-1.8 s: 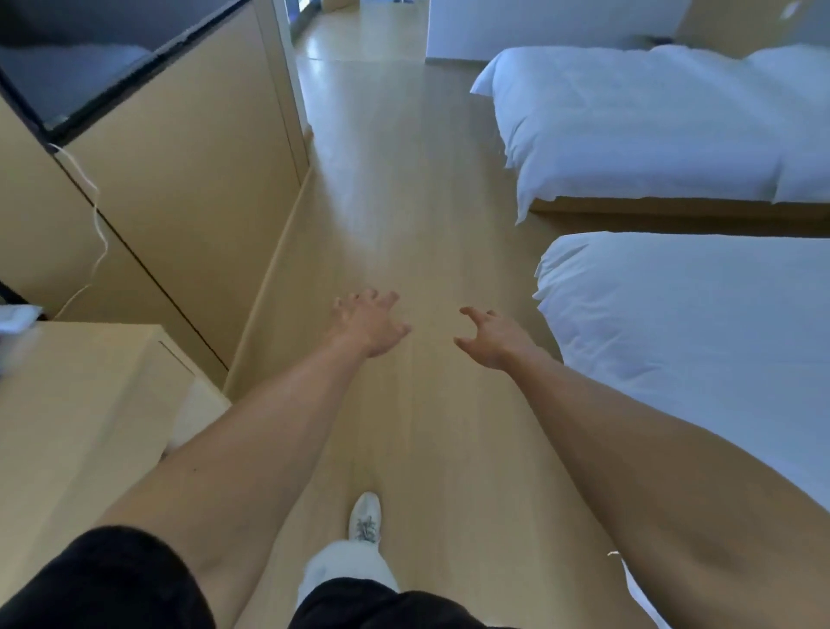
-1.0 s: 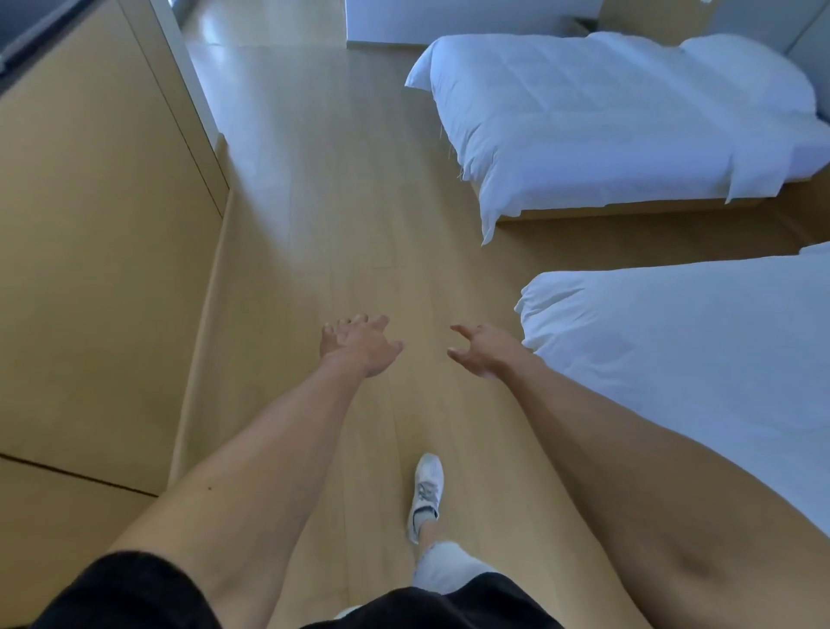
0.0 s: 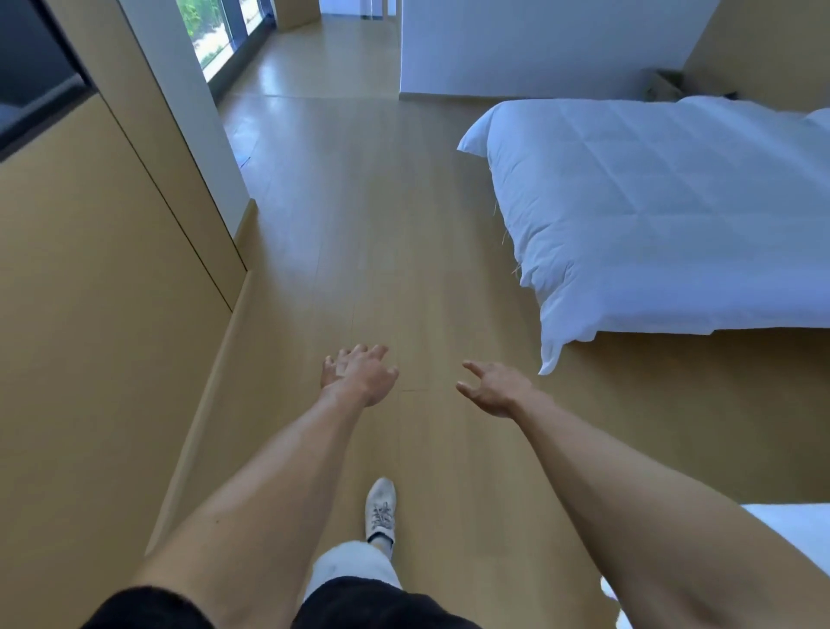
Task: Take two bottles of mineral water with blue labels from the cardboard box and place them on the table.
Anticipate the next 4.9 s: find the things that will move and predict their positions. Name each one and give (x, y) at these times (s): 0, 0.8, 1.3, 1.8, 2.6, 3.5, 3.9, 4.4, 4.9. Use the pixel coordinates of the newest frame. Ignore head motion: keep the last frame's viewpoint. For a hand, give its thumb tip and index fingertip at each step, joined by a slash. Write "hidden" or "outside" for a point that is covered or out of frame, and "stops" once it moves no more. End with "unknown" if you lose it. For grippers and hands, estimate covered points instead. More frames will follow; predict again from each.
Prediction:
left hand: (394, 366)/(384, 349) (394, 191)/(391, 187) (401, 131)/(397, 132) (396, 96)/(395, 97) (402, 46)/(401, 48) (456, 19)/(458, 21) (483, 12)/(486, 14) (524, 6)/(527, 7) (561, 10)/(564, 11)
right hand: (458, 382)/(466, 360) (435, 201)/(441, 192) (437, 143)/(441, 139) (426, 96)/(432, 95) (419, 54)/(424, 55) (468, 28)/(476, 31) (493, 23)/(502, 26) (531, 21)/(539, 24) (565, 23)/(574, 26)

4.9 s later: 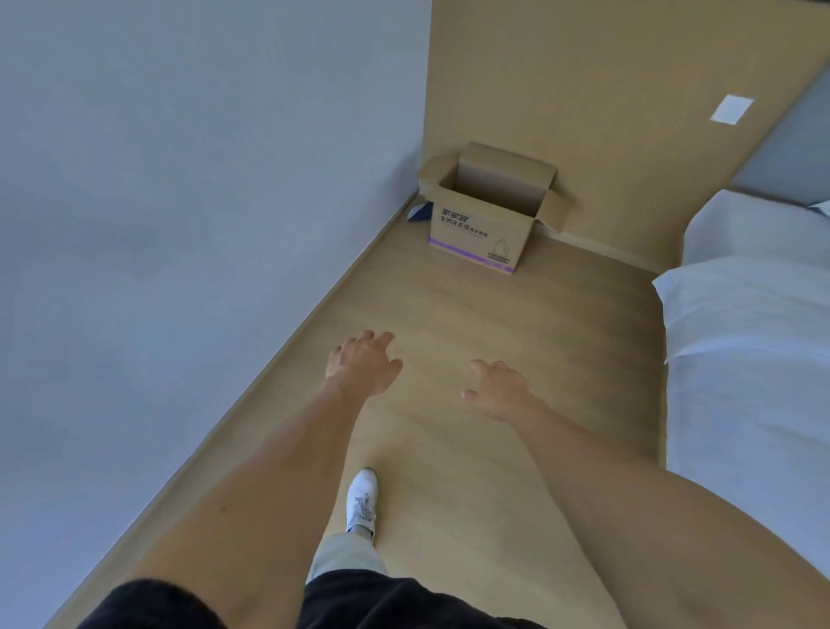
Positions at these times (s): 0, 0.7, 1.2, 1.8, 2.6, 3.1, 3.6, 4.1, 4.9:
blue-label Ganten water bottle: hidden (508, 215) (508, 215) (508, 215) (508, 215) (506, 223) (501, 220) (488, 220) (487, 217)
blue-label Ganten water bottle: hidden (523, 221) (523, 221) (523, 221) (523, 221) (522, 224) (519, 224) (508, 227) (503, 229)
left hand: (397, 357)/(390, 332) (429, 210)/(431, 202) (453, 141)/(453, 140) (496, 123)/(497, 122) (497, 200)/(499, 196) (504, 227)/(503, 222) (501, 223)/(498, 219) (487, 223)/(486, 219) (485, 223)/(487, 218)
right hand: (461, 392)/(473, 364) (468, 234)/(481, 225) (490, 163)/(498, 161) (521, 138)/(530, 140) (514, 205)/(526, 211) (517, 227)/(531, 225) (515, 224)/(527, 225) (505, 227)/(515, 226) (498, 229)/(507, 230)

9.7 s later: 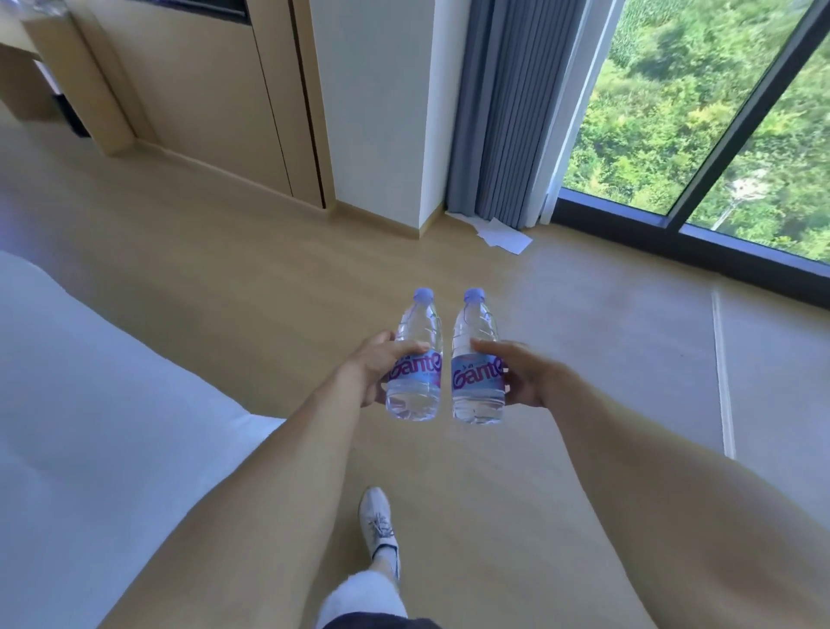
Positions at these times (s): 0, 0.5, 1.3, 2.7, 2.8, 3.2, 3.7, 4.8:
blue-label Ganten water bottle: (416, 359) (354, 231) (283, 133) (101, 93) (91, 86) (56, 80) outside outside
blue-label Ganten water bottle: (477, 361) (401, 233) (316, 129) (134, 93) (123, 87) (88, 79) (19, 63) outside
left hand: (433, 350)/(420, 347) (364, 221)/(356, 225) (292, 127)/(278, 129) (108, 89)/(94, 88) (97, 81)/(83, 80) (61, 75)/(47, 75) outside outside
right hand: (465, 347)/(469, 356) (391, 221)/(395, 234) (310, 126)/(309, 126) (127, 87)/(126, 90) (116, 81)/(115, 84) (79, 73)/(80, 77) (9, 58)/(14, 60) outside

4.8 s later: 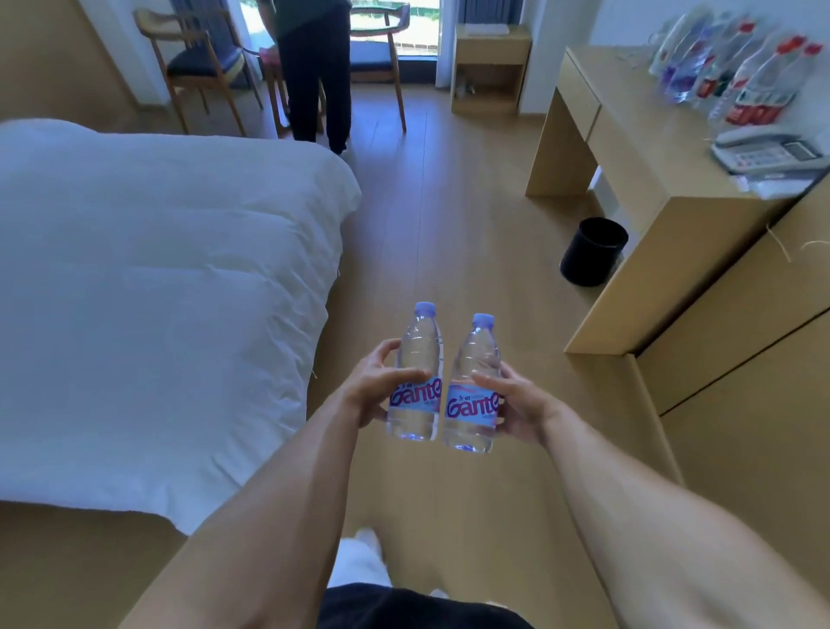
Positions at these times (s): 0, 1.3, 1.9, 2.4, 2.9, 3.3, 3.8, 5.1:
blue-label Ganten water bottle: (416, 376) (486, 145) (546, 109) (605, 71) (657, 69) (682, 73) (680, 75) (698, 61)
blue-label Ganten water bottle: (473, 388) (514, 160) (568, 121) (618, 90) (670, 84) (697, 82) (691, 87) (691, 72)
left hand: (431, 380)/(412, 346) (494, 139)/(490, 138) (550, 106)/(550, 104) (605, 66)/(615, 71) (652, 72)/(667, 67) (669, 79)/(692, 70) (666, 82)/(693, 69) (716, 47)/(729, 43)
right hand: (467, 380)/(472, 364) (511, 149)/(518, 155) (565, 111)/(572, 117) (613, 78)/(629, 90) (663, 81)/(675, 84) (682, 85)/(707, 80) (676, 92)/(702, 83) (692, 68)/(717, 60)

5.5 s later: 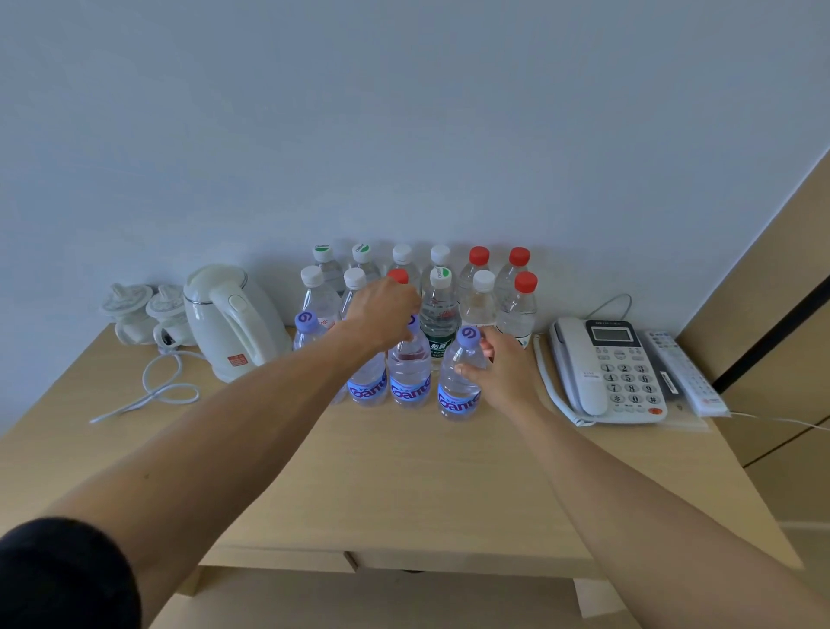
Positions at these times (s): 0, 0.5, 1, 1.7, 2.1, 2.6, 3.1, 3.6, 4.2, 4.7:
blue-label Ganten water bottle: (462, 375) (449, 360) (448, 361) (448, 362) (448, 363) (448, 364) (447, 362) (447, 363) (450, 383) (450, 383)
left hand: (412, 331)/(409, 307) (408, 328)/(400, 310) (408, 330)/(398, 311) (408, 330)/(399, 312) (403, 333)/(399, 307) (405, 331)/(399, 311) (406, 329)/(399, 311) (390, 317)/(399, 306) (420, 258)/(423, 240) (581, 320)/(582, 291)
right hand: (457, 365)/(469, 344) (445, 351)/(463, 336) (445, 354)/(460, 335) (449, 357)/(465, 334) (450, 357)/(464, 335) (450, 350)/(466, 338) (450, 351)/(465, 337) (461, 351)/(471, 332) (526, 315)/(528, 303) (658, 371)/(677, 361)

